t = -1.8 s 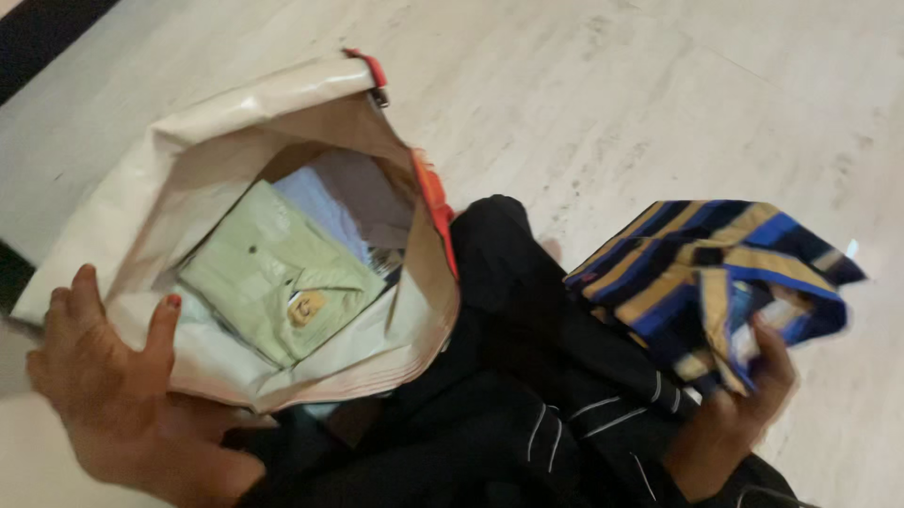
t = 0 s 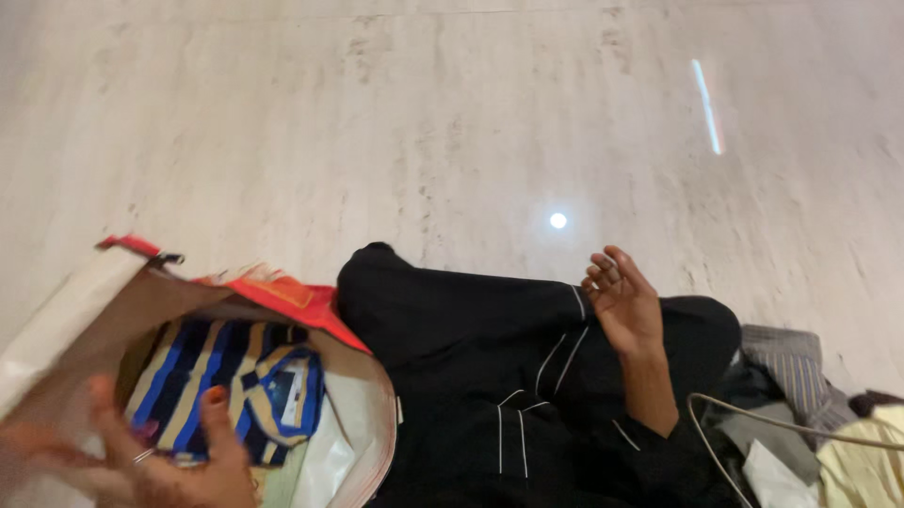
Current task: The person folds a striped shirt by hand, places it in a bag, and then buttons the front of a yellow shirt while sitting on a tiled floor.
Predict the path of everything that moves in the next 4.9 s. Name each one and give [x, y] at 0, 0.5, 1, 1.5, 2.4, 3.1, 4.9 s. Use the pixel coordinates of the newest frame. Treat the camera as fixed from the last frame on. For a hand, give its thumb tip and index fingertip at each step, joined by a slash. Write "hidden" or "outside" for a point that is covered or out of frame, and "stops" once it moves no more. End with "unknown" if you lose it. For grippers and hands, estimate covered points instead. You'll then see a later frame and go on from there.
yellow button-up shirt: [864, 463] [864, 463] outside outside [494, 211] [542, 227] [538, 94]
right hand: [615, 259]/[600, 252] [822, 330]/[813, 324] [855, 411]/outside outside [559, 300]/[559, 264] [609, 90]/[626, 66] outside

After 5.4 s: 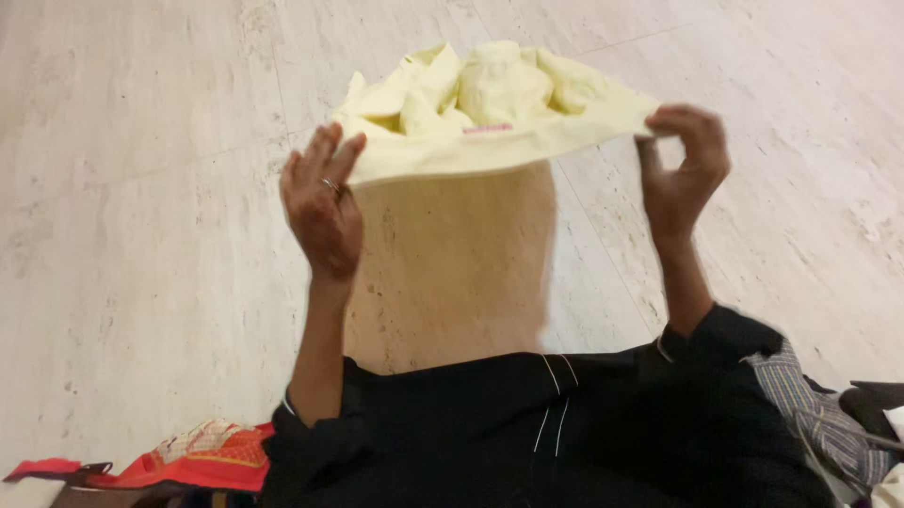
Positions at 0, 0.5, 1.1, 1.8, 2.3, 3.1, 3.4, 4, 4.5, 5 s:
yellow button-up shirt: [487, 110] [467, 192] [469, 229] [470, 234] [443, 209] [459, 189] [461, 186] [466, 187] [458, 185] [465, 187]
left hand: [332, 171]/[363, 141] [415, 330]/[428, 310] [469, 342]/[475, 317] [444, 325]/[446, 315] [412, 326]/[409, 304] [483, 340]/[475, 305] [482, 345]/[470, 306] [476, 345]/[456, 310] [478, 354]/[447, 314] [482, 363]/[450, 318]
right hand: [636, 128]/[649, 126] [579, 310]/[575, 306] [521, 339]/[506, 312] [541, 324]/[535, 303] [571, 308]/[569, 292] [495, 335]/[500, 297] [497, 338]/[507, 299] [553, 326]/[573, 293] [556, 336]/[579, 292] [559, 349]/[582, 296]

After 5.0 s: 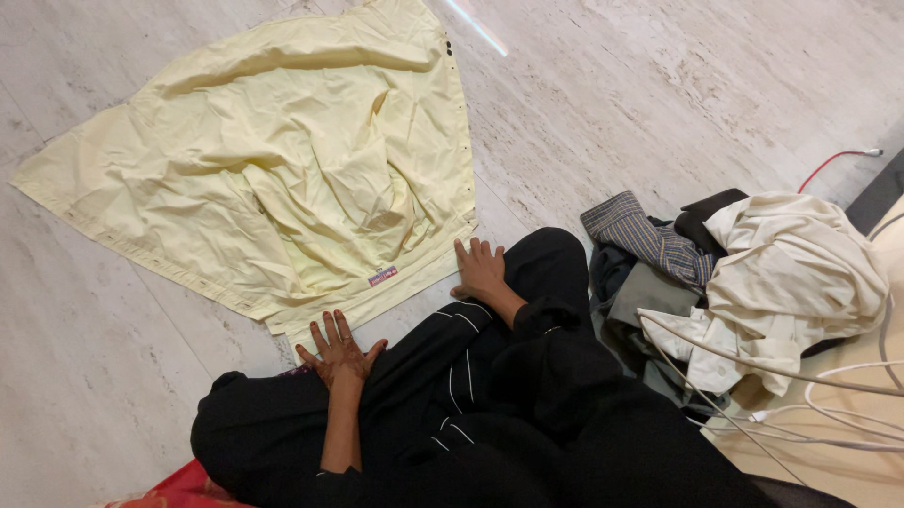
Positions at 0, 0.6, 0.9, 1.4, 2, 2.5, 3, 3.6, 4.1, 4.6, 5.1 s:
yellow button-up shirt: [294, 167] [297, 167] [295, 164] [308, 174] [308, 170] [310, 202] [324, 235] [316, 227] [321, 228] [331, 228] [329, 230]
left hand: [386, 343]/[336, 311] [386, 342]/[335, 308] [386, 340]/[334, 306] [396, 340]/[343, 298] [386, 344]/[348, 305] [303, 332]/[304, 328] [295, 337]/[296, 333] [292, 325]/[283, 314] [287, 334]/[286, 326] [305, 348]/[297, 329] [384, 332]/[369, 298]
right hand: [454, 297]/[458, 239] [453, 297]/[456, 239] [453, 294]/[456, 236] [417, 309]/[420, 258] [418, 308]/[419, 269] [463, 253]/[458, 249] [446, 251]/[445, 252] [442, 245]/[439, 235] [456, 246]/[453, 241] [461, 263]/[458, 252] [413, 315]/[380, 291]

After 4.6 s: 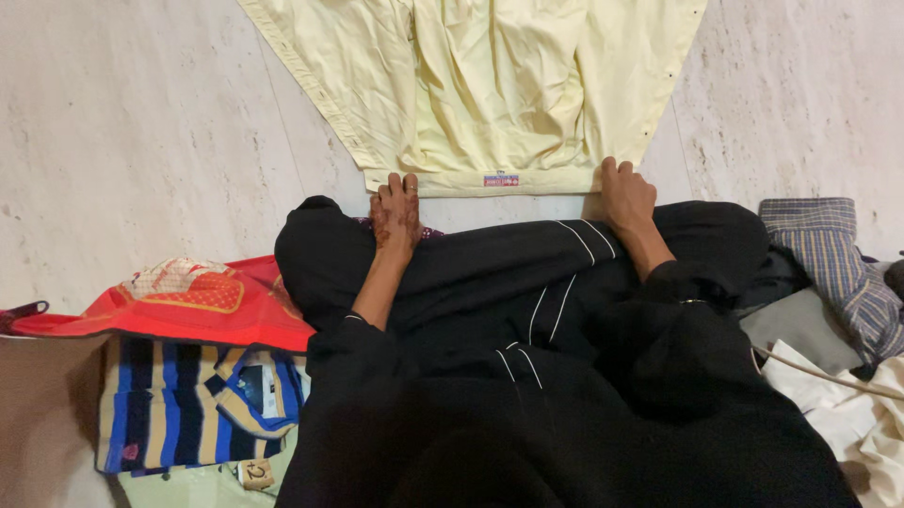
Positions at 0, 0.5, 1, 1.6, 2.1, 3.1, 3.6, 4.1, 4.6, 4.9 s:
yellow button-up shirt: [483, 85] [483, 87] [480, 85] [470, 3] [486, 4] [499, 11] [475, 23] outside [473, 13] [481, 8]
left hand: [411, 208]/[409, 186] [492, 226]/[493, 184] [499, 225]/[483, 184] [462, 206]/[436, 177] [438, 207]/[393, 189] [409, 193]/[369, 194] [404, 198]/[387, 205] [401, 179]/[389, 187] [394, 179]/[383, 184] [411, 179]/[399, 183]
right hand: [606, 186]/[610, 171] [530, 223]/[508, 182] [527, 221]/[510, 183] [560, 205]/[559, 170] [600, 196]/[603, 193] [622, 188]/[657, 180] [621, 183]/[648, 171] [637, 181]/[641, 172] [627, 176]/[633, 166] [615, 177]/[623, 164]

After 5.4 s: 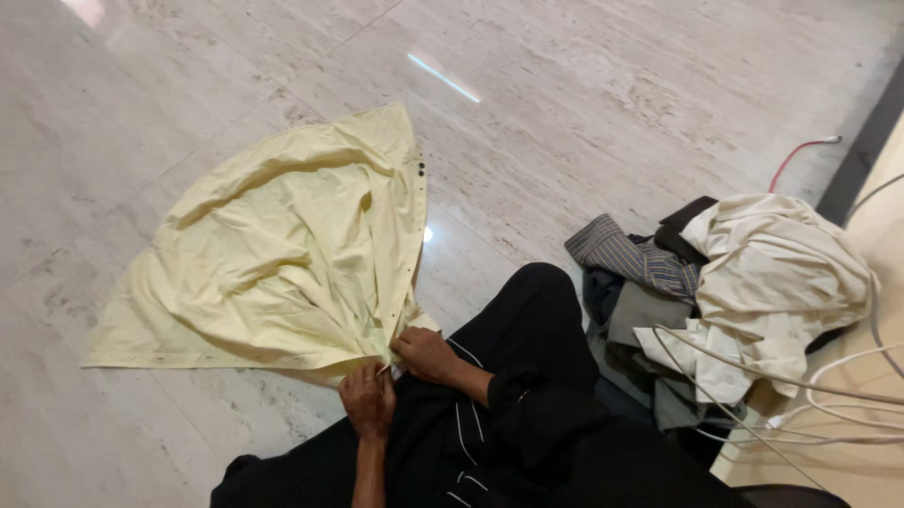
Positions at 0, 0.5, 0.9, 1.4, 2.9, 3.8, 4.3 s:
yellow button-up shirt: [290, 257] [285, 255] [276, 258] [281, 258] [297, 308] stops
left hand: [383, 371]/[376, 367] [385, 366]/[378, 360] [374, 366]/[369, 363] [375, 368]/[370, 363] [356, 373]/[347, 372] [359, 372]/[349, 373] [375, 374]/[369, 371]
right hand: [396, 356]/[395, 348] [385, 363]/[386, 353] [377, 363]/[378, 357] [379, 365]/[379, 360] [395, 345]/[392, 339] [391, 367]/[387, 357] [390, 368]/[390, 362]

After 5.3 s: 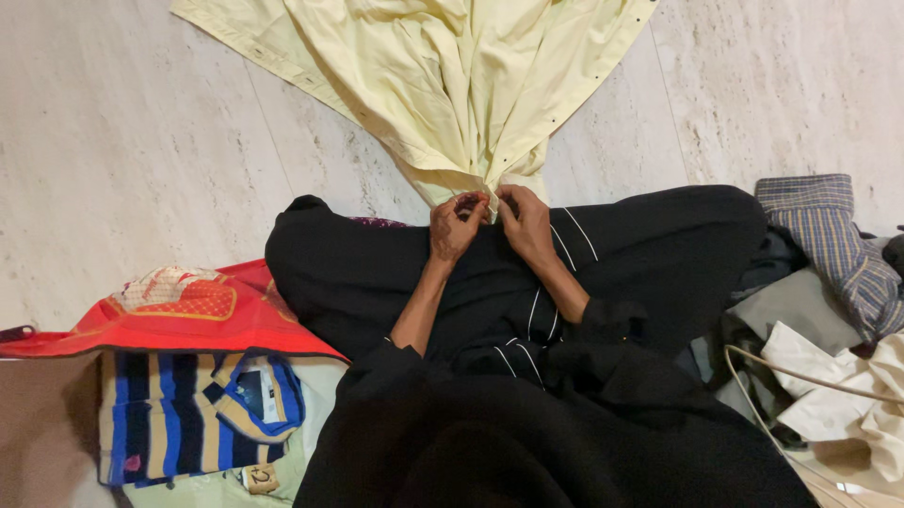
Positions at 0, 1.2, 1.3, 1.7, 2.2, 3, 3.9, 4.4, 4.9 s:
yellow button-up shirt: [438, 82] [444, 29] [445, 25] [438, 41] [441, 40] [459, 28] [453, 31] [453, 26] [443, 16]
right hand: [499, 202]/[501, 193] [488, 206]/[498, 203] [489, 204]/[498, 202] [488, 201]/[498, 200] [486, 214]/[493, 201] [511, 214]/[516, 205] [503, 209]/[515, 203] [502, 203]/[509, 195] [500, 208]/[499, 196]

